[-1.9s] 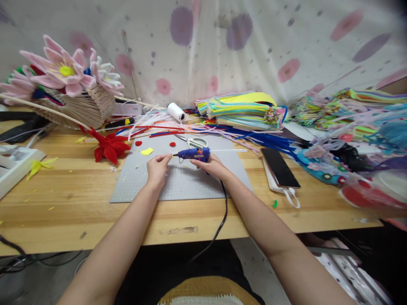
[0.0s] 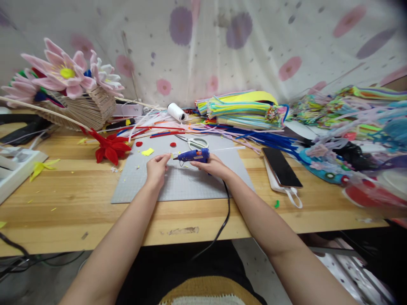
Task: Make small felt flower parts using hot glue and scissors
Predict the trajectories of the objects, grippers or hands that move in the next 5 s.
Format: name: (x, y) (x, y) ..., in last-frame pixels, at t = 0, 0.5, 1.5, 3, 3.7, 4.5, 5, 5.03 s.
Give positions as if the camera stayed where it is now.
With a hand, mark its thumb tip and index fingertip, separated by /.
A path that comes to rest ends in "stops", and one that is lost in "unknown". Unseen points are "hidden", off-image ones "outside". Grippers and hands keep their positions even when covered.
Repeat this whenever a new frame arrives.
blue hot glue gun: (195, 156) (231, 140) (228, 148) stops
thin white stamen with yellow felt tip: (172, 154) (172, 154) (174, 155) (172, 158) (179, 158) (182, 166) stops
left hand: (172, 154)/(171, 155) (172, 153)/(169, 154) (175, 156)/(170, 157) (174, 151)/(166, 152) (170, 152)/(158, 148) (171, 157)/(163, 149) (177, 162)/(173, 147) (178, 164)/(175, 146)
right hand: (191, 163)/(193, 163) (223, 142)/(225, 152) (193, 159)/(196, 152) (173, 162)/(179, 153) (179, 159)/(181, 153) (191, 162)/(188, 159) (185, 165)/(184, 164) (185, 165)/(184, 164)

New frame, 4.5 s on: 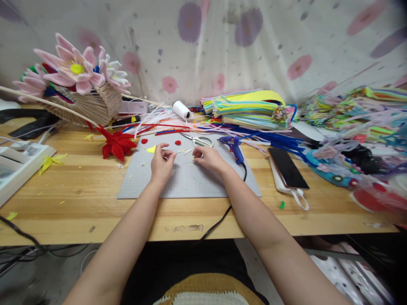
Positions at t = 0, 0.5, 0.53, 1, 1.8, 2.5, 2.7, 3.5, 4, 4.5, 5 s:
thin white stamen with yellow felt tip: (188, 164) (188, 164) (188, 164) (188, 164) (190, 160) (180, 154) (186, 155) (185, 156) (182, 157) (205, 143) (187, 153)
left hand: (176, 154)/(168, 146) (182, 160)/(179, 144) (183, 161)/(181, 144) (183, 162)/(184, 147) (189, 160)/(185, 145) (178, 154)/(165, 145) (182, 155)/(171, 148) (185, 155)/(177, 148) (187, 159)/(176, 150) (200, 177)/(202, 165) (173, 157)/(170, 146)
right hand: (195, 161)/(193, 158) (190, 163)/(189, 162) (190, 164)/(188, 162) (192, 160)/(191, 158) (193, 157)/(192, 155) (192, 160)/(190, 153) (189, 153)/(194, 147) (184, 154)/(191, 151) (182, 156)/(188, 150) (205, 138)/(213, 138) (187, 153)/(194, 150)

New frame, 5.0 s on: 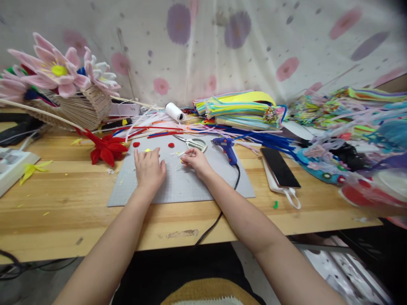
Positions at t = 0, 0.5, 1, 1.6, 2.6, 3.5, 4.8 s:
thin white stamen with yellow felt tip: (181, 156) (179, 158) (178, 165) stops
left hand: (166, 160)/(162, 149) (176, 163)/(173, 151) (176, 166)/(178, 156) (150, 149)/(152, 153) (182, 162)/(181, 149) (181, 162)/(181, 151) (169, 161)/(170, 162)
right hand: (181, 156)/(187, 152) (179, 156)/(185, 153) (187, 154)/(189, 150) (191, 153)/(188, 153) (184, 150)/(182, 143) (186, 152)/(185, 148) (178, 153)/(182, 148)

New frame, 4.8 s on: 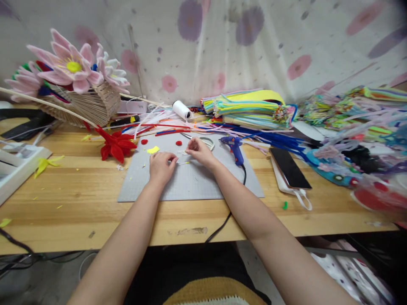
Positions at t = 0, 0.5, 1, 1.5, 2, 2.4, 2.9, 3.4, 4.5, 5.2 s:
small yellow felt piece: hidden hidden hidden hidden (149, 152) (147, 149) (148, 146) (171, 152) (170, 151) (175, 148)
left hand: (177, 159)/(177, 160) (172, 157)/(171, 157) (156, 153)/(153, 151) (156, 152)/(156, 152) (155, 151)/(154, 152) (150, 147)/(150, 149) (148, 144)/(149, 147) (170, 152)/(170, 154) (170, 148)/(171, 149) (178, 153)/(176, 144)
right hand: (186, 151)/(190, 146) (199, 143)/(200, 142) (202, 143)/(201, 141) (200, 146)/(198, 145) (199, 146)/(197, 145) (199, 147)/(197, 145) (194, 145)/(191, 143) (180, 150)/(179, 145) (170, 154)/(174, 143) (176, 151)/(180, 143)

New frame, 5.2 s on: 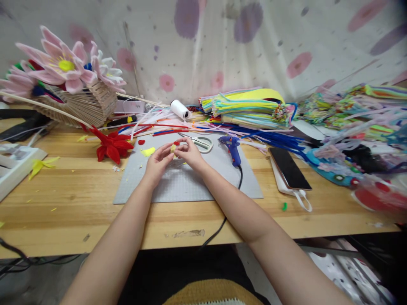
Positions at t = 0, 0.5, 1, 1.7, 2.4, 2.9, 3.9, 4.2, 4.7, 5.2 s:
white-handled scissors: (198, 142) (198, 142) (195, 137) (195, 158) (194, 155) (197, 152) (202, 146) (202, 146) (205, 147) (205, 147)
small yellow felt piece: (173, 148) (167, 151) (168, 151) (168, 152) (171, 155) (167, 154) (144, 152) (163, 155) (165, 155) (169, 155)
left hand: (176, 154)/(173, 144) (170, 153)/(168, 146) (171, 156)/(169, 145) (172, 157)/(169, 144) (175, 161)/(173, 146) (171, 159)/(167, 143) (148, 155)/(142, 143) (164, 158)/(160, 147) (162, 157)/(162, 149) (175, 163)/(174, 165)
right hand: (173, 152)/(178, 143) (197, 141)/(194, 137) (202, 144)/(200, 143) (196, 167)/(203, 163) (194, 164)/(204, 161) (194, 159)/(204, 159) (204, 149)/(206, 144) (204, 149)/(205, 144) (235, 168)/(243, 167) (224, 151)/(228, 152)

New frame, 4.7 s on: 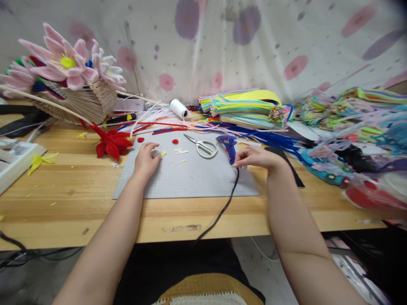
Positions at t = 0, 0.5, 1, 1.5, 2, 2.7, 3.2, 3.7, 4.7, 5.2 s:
blue hot glue gun: (228, 145) (228, 143) (221, 139) (199, 152) (198, 152) (197, 153) (197, 153) (198, 153) (227, 139) (232, 143)
small yellow felt piece: (163, 153) (167, 153) (171, 153) (174, 154) (174, 154) (174, 154) (174, 154) (174, 154) (168, 153) (162, 153)
left hand: (161, 155)/(161, 147) (173, 161)/(172, 163) (172, 155)/(170, 150) (173, 155)/(167, 147) (173, 155)/(167, 146) (173, 155)/(167, 146) (173, 155)/(167, 146) (173, 155)/(168, 146) (169, 152)/(161, 145) (156, 148)/(148, 143)
right hand: (231, 166)/(239, 166) (221, 150)/(225, 151) (212, 144)/(213, 149) (193, 157)/(195, 160) (192, 157)/(193, 158) (192, 157)/(193, 158) (192, 157)/(193, 158) (192, 157)/(194, 159) (218, 142)/(219, 148) (227, 147)/(234, 145)

